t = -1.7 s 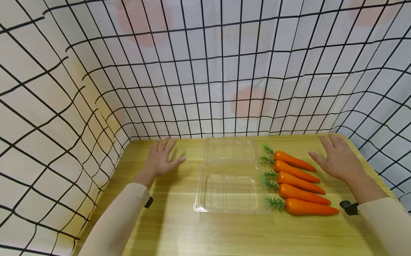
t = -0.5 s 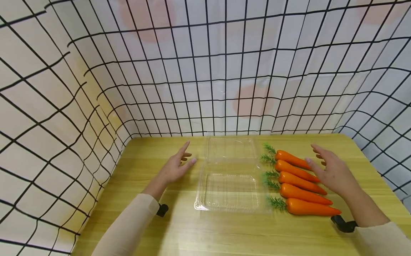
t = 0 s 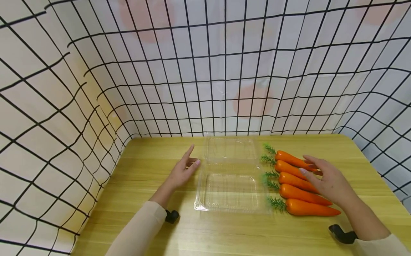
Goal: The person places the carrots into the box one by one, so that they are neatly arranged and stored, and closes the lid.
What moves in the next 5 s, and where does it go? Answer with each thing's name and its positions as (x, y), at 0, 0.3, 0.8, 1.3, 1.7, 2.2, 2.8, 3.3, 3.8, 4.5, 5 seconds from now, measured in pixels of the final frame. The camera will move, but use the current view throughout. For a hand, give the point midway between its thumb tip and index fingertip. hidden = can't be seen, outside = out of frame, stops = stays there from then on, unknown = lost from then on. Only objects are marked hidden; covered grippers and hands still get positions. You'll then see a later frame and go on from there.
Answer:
orange carrot with green top: (308, 208) (308, 208) (308, 208) (304, 207) (304, 208) (305, 207) (310, 202) (311, 193) (303, 185) (288, 182) (273, 182)
left hand: (200, 152) (203, 155) (206, 157) (205, 160) stops
right hand: (303, 163) (300, 173) (296, 194) (293, 203) (294, 208) (295, 207) (300, 200) (302, 191) (296, 183) (279, 181) (265, 182)

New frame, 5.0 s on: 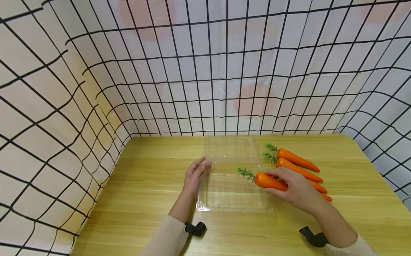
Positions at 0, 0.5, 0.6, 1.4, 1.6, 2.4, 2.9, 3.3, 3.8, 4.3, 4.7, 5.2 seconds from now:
orange carrot with green top: (274, 183) (257, 185) (254, 185) (236, 192) (234, 195) (233, 199) (230, 201) (235, 203) stops
orange carrot with green top: (326, 197) (326, 197) (326, 197) (326, 197) (326, 197) (326, 197) (326, 197) (326, 197) (326, 197) (326, 197) (326, 197) (294, 186)
right hand: (267, 183) (251, 184) (247, 185) (228, 192) (226, 195) (225, 198) (226, 196) (236, 186) (255, 181) (276, 179) (288, 181) (291, 185)

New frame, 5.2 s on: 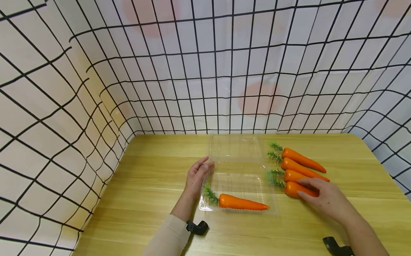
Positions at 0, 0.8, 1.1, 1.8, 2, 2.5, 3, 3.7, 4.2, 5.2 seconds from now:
orange carrot with green top: (302, 191) (302, 192) (307, 189) (308, 177) (302, 176) (287, 175) (268, 180) (252, 184) (243, 189) (238, 190)
right hand: (297, 186) (296, 190) (300, 185) (304, 175) (298, 174) (282, 174) (266, 179) (249, 184) (239, 188) (235, 188)

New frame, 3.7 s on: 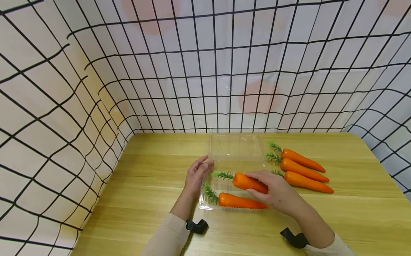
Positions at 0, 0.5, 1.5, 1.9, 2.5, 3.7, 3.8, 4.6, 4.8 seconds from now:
orange carrot with green top: (252, 183) (242, 188) (238, 189) stops
right hand: (248, 183) (239, 187) (235, 187) (234, 186) (238, 183) (289, 174) (292, 173) (299, 177) (299, 177)

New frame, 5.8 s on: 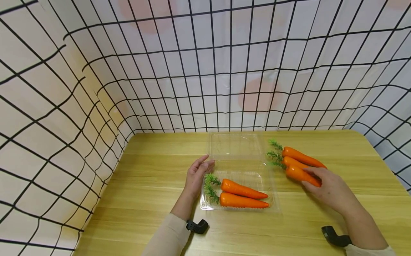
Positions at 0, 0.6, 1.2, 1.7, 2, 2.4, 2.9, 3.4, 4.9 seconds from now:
orange carrot with green top: (304, 176) (308, 172) (299, 172) (290, 172) (282, 172) (276, 169) (264, 167) (251, 169) (238, 174)
right hand: (302, 174) (306, 171) (298, 171) (290, 172) (282, 173) (275, 171) (264, 167) (252, 169) (238, 173)

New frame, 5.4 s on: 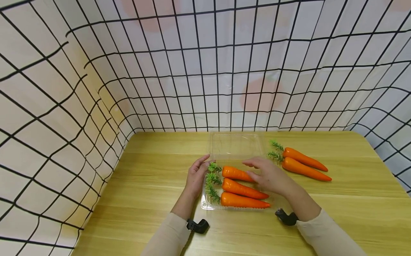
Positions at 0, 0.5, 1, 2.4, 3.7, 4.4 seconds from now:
orange carrot with green top: (302, 169) (302, 169) (302, 169) (303, 168) (307, 166) (295, 165)
right hand: (247, 168) (272, 163) (290, 164) (301, 170) (303, 164) (291, 163)

